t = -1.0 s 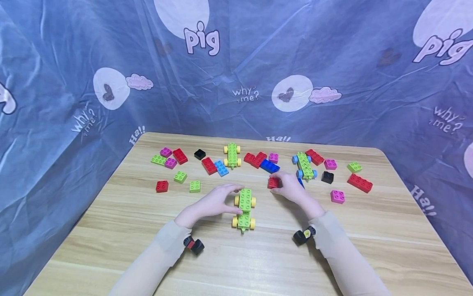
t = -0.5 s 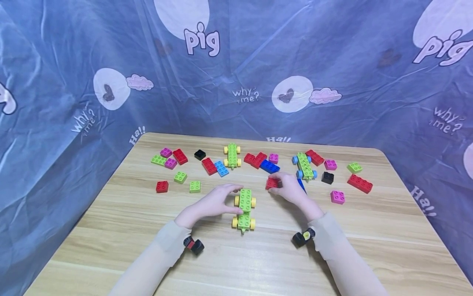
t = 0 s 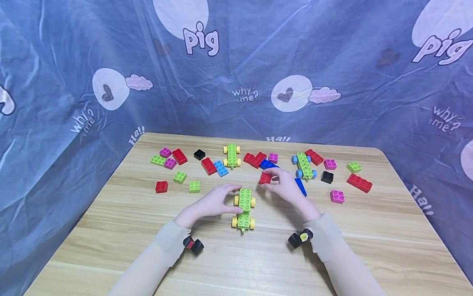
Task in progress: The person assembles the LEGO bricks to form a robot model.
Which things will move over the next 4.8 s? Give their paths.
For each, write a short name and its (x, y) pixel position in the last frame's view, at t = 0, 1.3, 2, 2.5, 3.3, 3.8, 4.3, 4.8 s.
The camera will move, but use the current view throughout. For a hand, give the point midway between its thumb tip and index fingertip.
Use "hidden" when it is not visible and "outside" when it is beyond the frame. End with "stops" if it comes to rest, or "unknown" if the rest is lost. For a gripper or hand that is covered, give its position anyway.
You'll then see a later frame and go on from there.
small red square brick: (265, 178) (247, 190) stops
right hand: (267, 179) (248, 190) stops

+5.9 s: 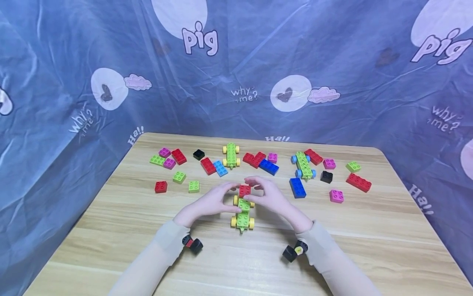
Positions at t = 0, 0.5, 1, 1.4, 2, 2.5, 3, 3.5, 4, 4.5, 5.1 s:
green toy car base with yellow wheels: (243, 210) (244, 210) (242, 210) (237, 206) (227, 201) (221, 200) stops
small red square brick: (245, 190) (244, 191) (243, 190) (238, 187) (228, 181) (222, 181) stops
left hand: (245, 198) (246, 199) (244, 199) (239, 195) (229, 189) (223, 188) stops
right hand: (248, 189) (252, 192) (250, 192) (244, 189) (233, 183) (228, 182) (226, 182) (227, 182) (233, 177) (235, 166) (234, 155)

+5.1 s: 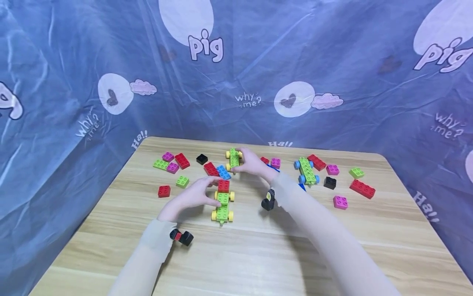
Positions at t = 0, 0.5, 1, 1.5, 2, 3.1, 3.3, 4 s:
green toy car base with yellow wheels: (234, 160) (235, 160) (234, 160) (234, 160) (235, 159) (247, 157) (251, 162) (263, 188)
left hand: (226, 192) (227, 192) (226, 192) (226, 192) (226, 192) (231, 178) (235, 173) (263, 187)
right hand: (237, 159) (239, 159) (240, 161) (239, 159) (239, 160) (252, 158) (257, 164) (269, 189)

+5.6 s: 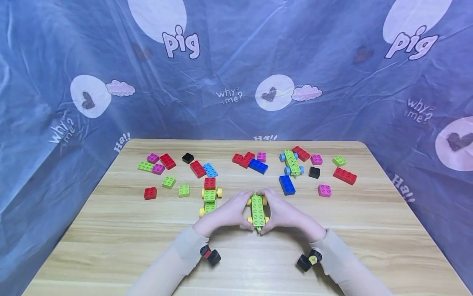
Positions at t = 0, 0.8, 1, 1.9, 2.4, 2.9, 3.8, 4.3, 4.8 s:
right hand: (263, 215) (263, 214) (264, 214) (266, 204) (272, 177) (272, 159) (269, 155) stops

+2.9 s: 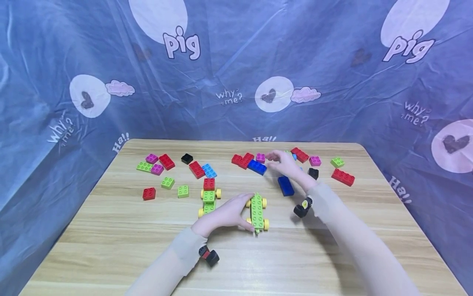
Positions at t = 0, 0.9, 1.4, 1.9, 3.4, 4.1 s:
small pink square brick: (260, 158) (260, 158) (260, 157) (261, 157) (263, 152) (264, 169)
right hand: (271, 160) (268, 156) (267, 157) (268, 158) (270, 152) (271, 170)

